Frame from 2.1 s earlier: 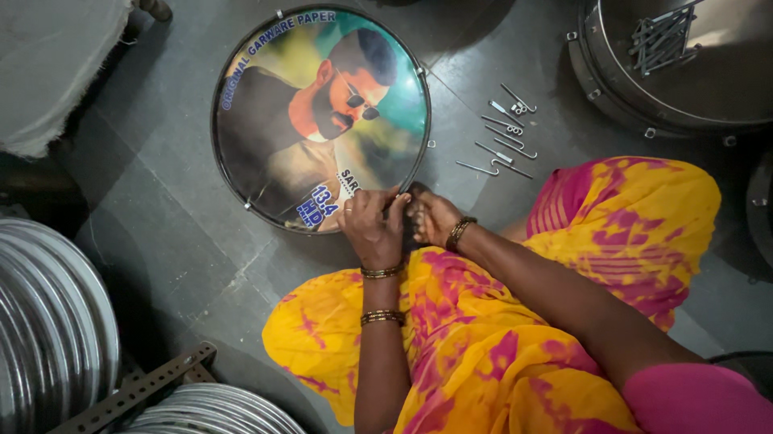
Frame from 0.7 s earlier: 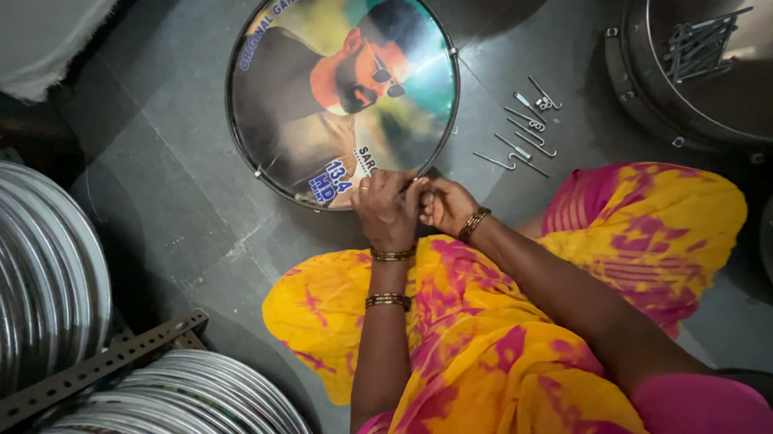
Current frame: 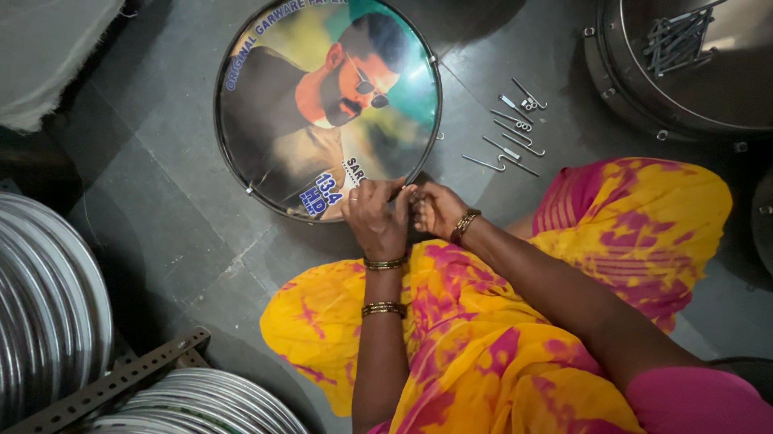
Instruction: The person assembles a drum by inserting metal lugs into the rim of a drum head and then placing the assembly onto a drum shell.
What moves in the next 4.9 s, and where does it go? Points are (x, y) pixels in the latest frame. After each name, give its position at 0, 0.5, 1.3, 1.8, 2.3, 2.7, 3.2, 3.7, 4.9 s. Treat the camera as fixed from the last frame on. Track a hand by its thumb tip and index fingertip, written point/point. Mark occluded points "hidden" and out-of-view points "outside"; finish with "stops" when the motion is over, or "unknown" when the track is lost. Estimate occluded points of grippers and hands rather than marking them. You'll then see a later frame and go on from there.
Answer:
left hand: (412, 187)/(401, 184) (410, 186)/(400, 182) (410, 188)/(400, 184) (411, 188)/(400, 184) (406, 181)/(390, 182) (406, 180)/(390, 181) (409, 191)/(396, 187) (290, 155)/(241, 139) (256, 168)/(271, 175)
right hand: (420, 185)/(419, 195) (419, 186)/(418, 198) (417, 187)/(415, 196) (419, 185)/(412, 196) (408, 174)/(403, 183) (410, 172)/(406, 183) (412, 171)/(417, 189) (432, 146)/(413, 162) (438, 146)/(412, 163)

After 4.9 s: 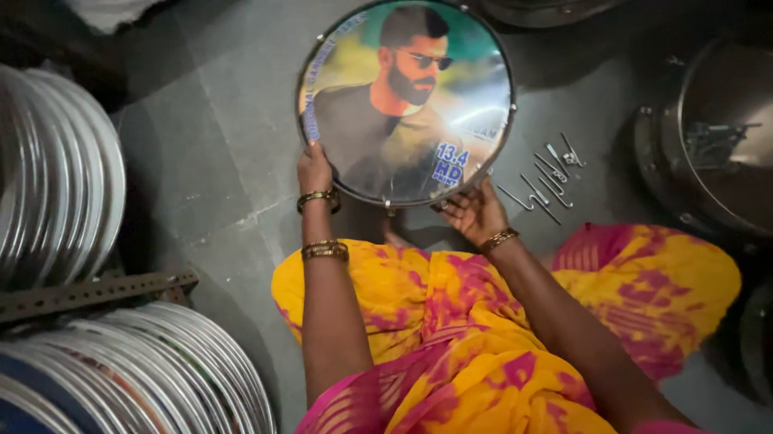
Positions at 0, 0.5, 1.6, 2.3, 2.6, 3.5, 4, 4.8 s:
metal hook bolt: (515, 199) (515, 199) (515, 199) (487, 211) (472, 218) (482, 196) (467, 194) (431, 208)
left hand: (312, 139)/(319, 152) (347, 161)/(350, 181) (433, 210)/(423, 231) (452, 232)/(447, 223) (462, 227)/(462, 228) (467, 234)/(457, 214) (467, 242)/(456, 225) (435, 222)/(429, 213)
right hand: (488, 174)/(458, 183) (490, 179)/(479, 184) (543, 198)/(546, 191) (491, 206)/(491, 200) (472, 224)/(471, 215) (495, 195)/(491, 190) (476, 196)/(472, 190) (432, 213)/(431, 206)

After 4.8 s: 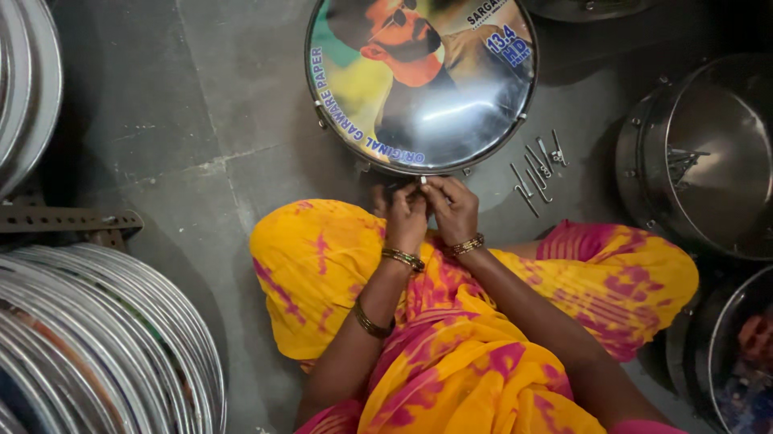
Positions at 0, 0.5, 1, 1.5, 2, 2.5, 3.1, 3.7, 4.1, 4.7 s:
drum with printed portrait head: (422, 66) (422, 66) (428, 69) (428, 70) (435, 69) (440, 79) (445, 78) (443, 70) stops
small metal nut: hidden hidden hidden hidden hidden (487, 188) (430, 211) (429, 216) hidden hidden
left hand: (423, 196)/(417, 186) (424, 193)/(402, 181) (431, 186)/(432, 173) (450, 185)/(449, 173) (456, 189)/(456, 177) (462, 194)/(457, 184) (461, 192)/(457, 184) (463, 182)/(458, 174) stops
right hand: (428, 187)/(428, 179) (428, 187)/(428, 188) (440, 201)/(439, 197) (546, 175)/(550, 171) (544, 165)/(546, 163) (491, 176)/(487, 173) (435, 204)/(432, 201) (437, 199)/(431, 197) (434, 198)/(425, 200) (438, 199)/(433, 200)

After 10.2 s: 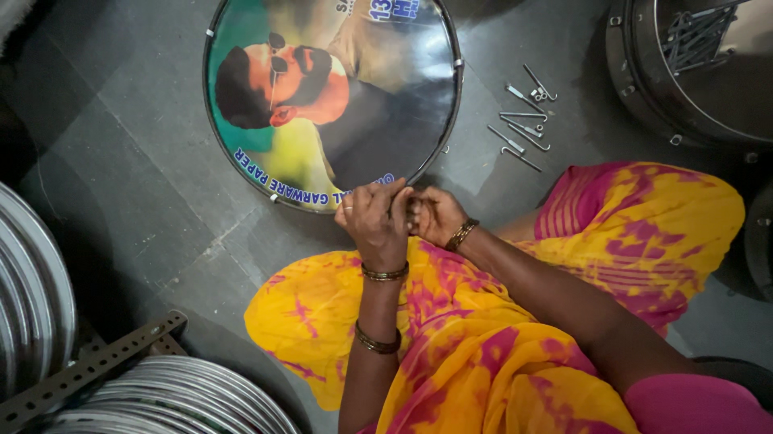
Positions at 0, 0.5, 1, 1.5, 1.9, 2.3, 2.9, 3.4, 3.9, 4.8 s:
drum with printed portrait head: (332, 87) (333, 87) (334, 86) (334, 85) (334, 86) (332, 85) (330, 83) (336, 78) (332, 70) (322, 59)
left hand: (408, 188)/(401, 180) (408, 188)/(401, 181) (408, 189)/(402, 181) (408, 188)/(401, 181) (408, 189)/(402, 180) (407, 188)/(401, 180) (407, 188)/(400, 179) (408, 184)/(402, 175) (308, 141)/(286, 126) (220, 127)/(236, 123)
right hand: (419, 188)/(416, 198) (421, 186)/(416, 198) (415, 181)/(415, 199) (421, 187)/(415, 196) (420, 188)/(413, 194) (419, 187)/(411, 196) (413, 183)/(408, 193) (414, 177)/(409, 184) (471, 89)/(467, 87) (461, 49)/(457, 39)

